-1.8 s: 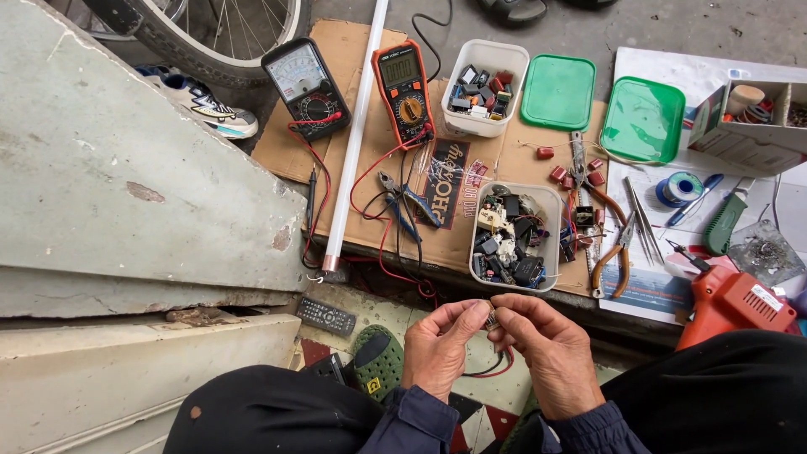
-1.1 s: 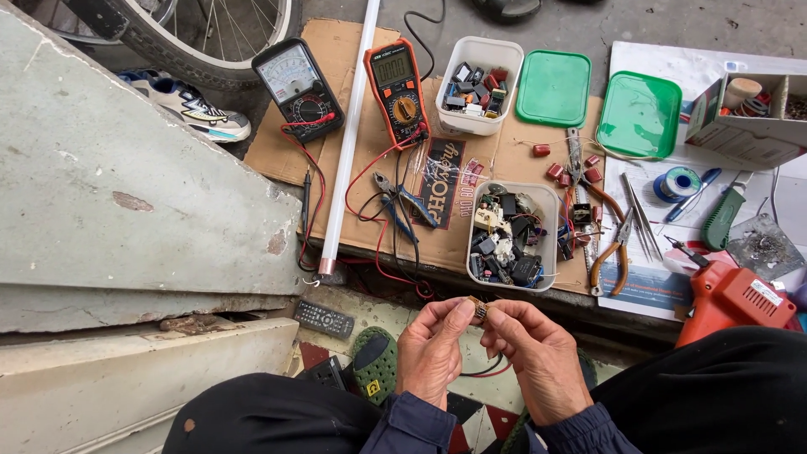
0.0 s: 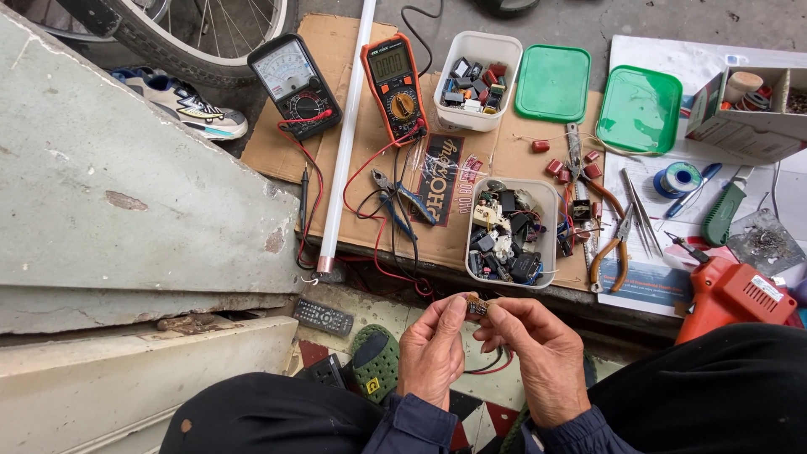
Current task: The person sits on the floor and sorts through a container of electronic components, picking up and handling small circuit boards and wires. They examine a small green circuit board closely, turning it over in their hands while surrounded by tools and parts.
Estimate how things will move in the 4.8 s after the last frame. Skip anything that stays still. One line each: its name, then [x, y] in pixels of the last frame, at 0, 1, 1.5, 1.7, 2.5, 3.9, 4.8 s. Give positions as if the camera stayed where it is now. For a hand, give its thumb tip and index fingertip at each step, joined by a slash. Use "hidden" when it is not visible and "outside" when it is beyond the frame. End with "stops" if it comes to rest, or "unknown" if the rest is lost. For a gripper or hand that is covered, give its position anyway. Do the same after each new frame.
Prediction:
left hand: [457, 305]/[475, 297] [466, 306]/[476, 299] [456, 301]/[458, 310] [457, 302]/[461, 308] [459, 304]/[465, 304] [462, 311]/[462, 298] [458, 313]/[463, 297]

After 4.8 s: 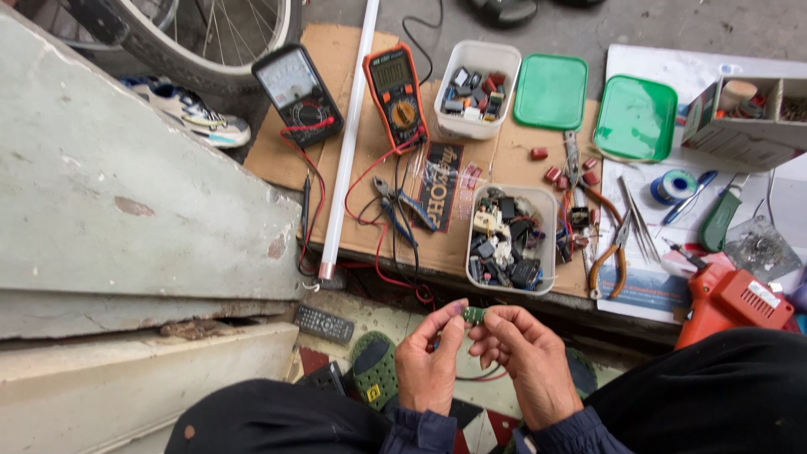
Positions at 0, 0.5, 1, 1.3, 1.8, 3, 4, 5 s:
small green circuit board: [474, 315] [494, 298] [485, 292] [486, 288] [489, 288] [487, 299] stops
small blue capacitor: [430, 347] [449, 320] [455, 301] [457, 296] [458, 298] hidden [450, 301] [466, 296]
left hand: [459, 319]/[464, 303] [448, 290]/[454, 281] [436, 285]/[441, 274] [431, 282]/[450, 270] [442, 285]/[453, 266] [452, 296]/[466, 283] [432, 292]/[446, 279] [454, 297]/[459, 275]
right hand: [491, 316]/[483, 320] [503, 299]/[499, 293] [491, 295]/[488, 285] [495, 293]/[492, 287] [496, 296]/[496, 289] [496, 303]/[496, 294] stops

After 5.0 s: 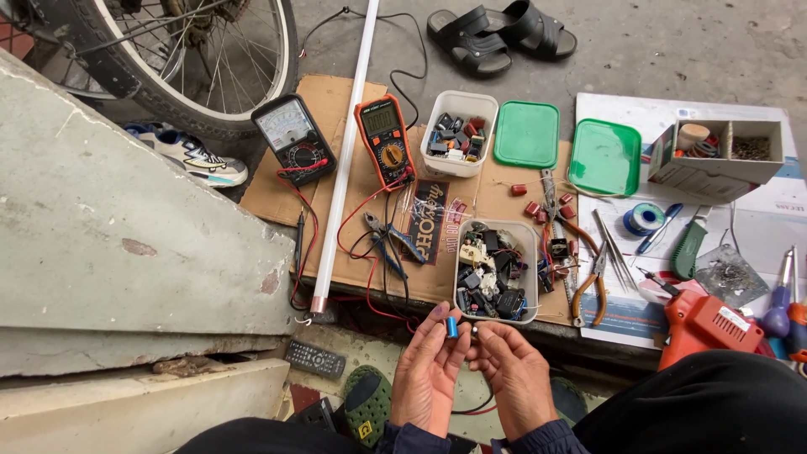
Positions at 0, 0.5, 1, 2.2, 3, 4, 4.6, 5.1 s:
small green circuit board: [475, 333] [468, 324] [513, 299] [405, 342] [403, 352] [405, 349] [326, 321] [327, 312]
small blue capacitor: [451, 328] [431, 341] hidden [441, 273] stops
left hand: [440, 328]/[445, 308] [420, 328]/[418, 321] [444, 333]/[435, 329] [388, 376]/[394, 366] [394, 356]/[405, 348] [404, 358]/[404, 343] [326, 328]/[326, 322] [328, 318]/[327, 313]
right hand: [480, 328]/[477, 327] [477, 315]/[473, 319] [519, 296]/[518, 288] [417, 344]/[416, 334] [409, 358]/[409, 348] [406, 356]/[402, 347] [359, 392]/[365, 376] [361, 390]/[366, 377]

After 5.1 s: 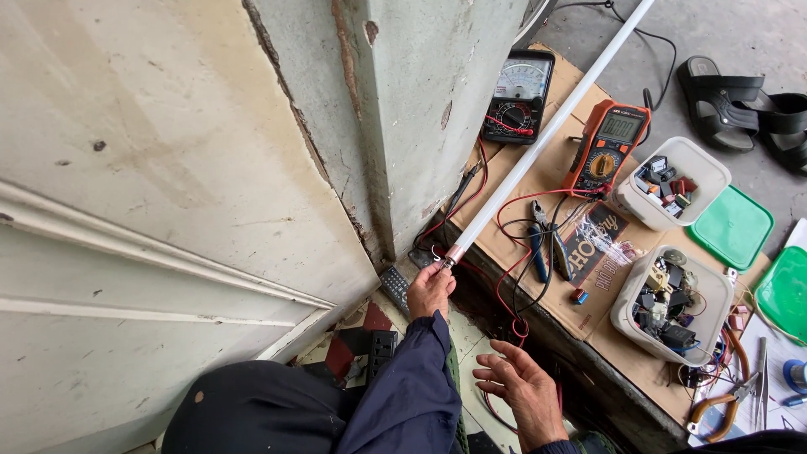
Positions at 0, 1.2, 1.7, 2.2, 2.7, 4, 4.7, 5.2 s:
small green circuit board: [448, 264] [501, 315] [666, 399] [687, 408] [658, 397] [646, 395] [654, 398] [653, 399]
left hand: [447, 270]/[445, 264] [496, 323]/[491, 307] [658, 407]/[648, 384] [684, 419]/[679, 397] [660, 404]/[649, 384] [641, 398]/[635, 379] [653, 413]/[656, 383] [652, 405]/[649, 394]
right hand: [490, 356]/[487, 345] [538, 343]/[525, 332] [689, 416]/[674, 397] [705, 422]/[695, 403] [678, 408]/[661, 390] [667, 406]/[655, 385] [664, 407]/[656, 392] [664, 404]/[649, 397]

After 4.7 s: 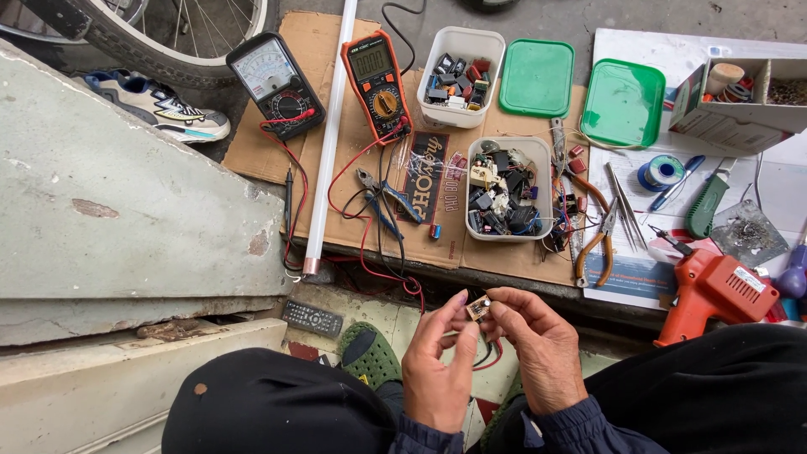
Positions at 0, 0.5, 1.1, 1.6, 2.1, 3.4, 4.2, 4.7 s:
left hand: [473, 326]/[469, 297] [470, 319]/[472, 307] [458, 315]/[470, 304] stops
right hand: [495, 308]/[489, 295] [490, 307]/[482, 306] [489, 306]/[486, 315] [489, 308]/[481, 314] [489, 309]/[477, 310] stops

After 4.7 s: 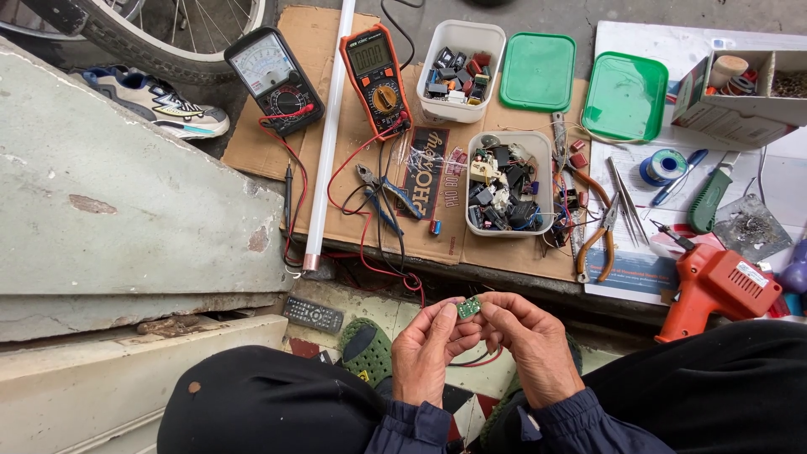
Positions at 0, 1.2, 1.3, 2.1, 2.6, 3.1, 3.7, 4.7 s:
left hand: [451, 308]/[461, 300] [458, 314]/[464, 306] [459, 314]/[464, 306] [463, 316]/[465, 306] [460, 315]/[463, 307] [462, 312]/[459, 311] [456, 312]/[455, 314] [473, 323]/[457, 296]

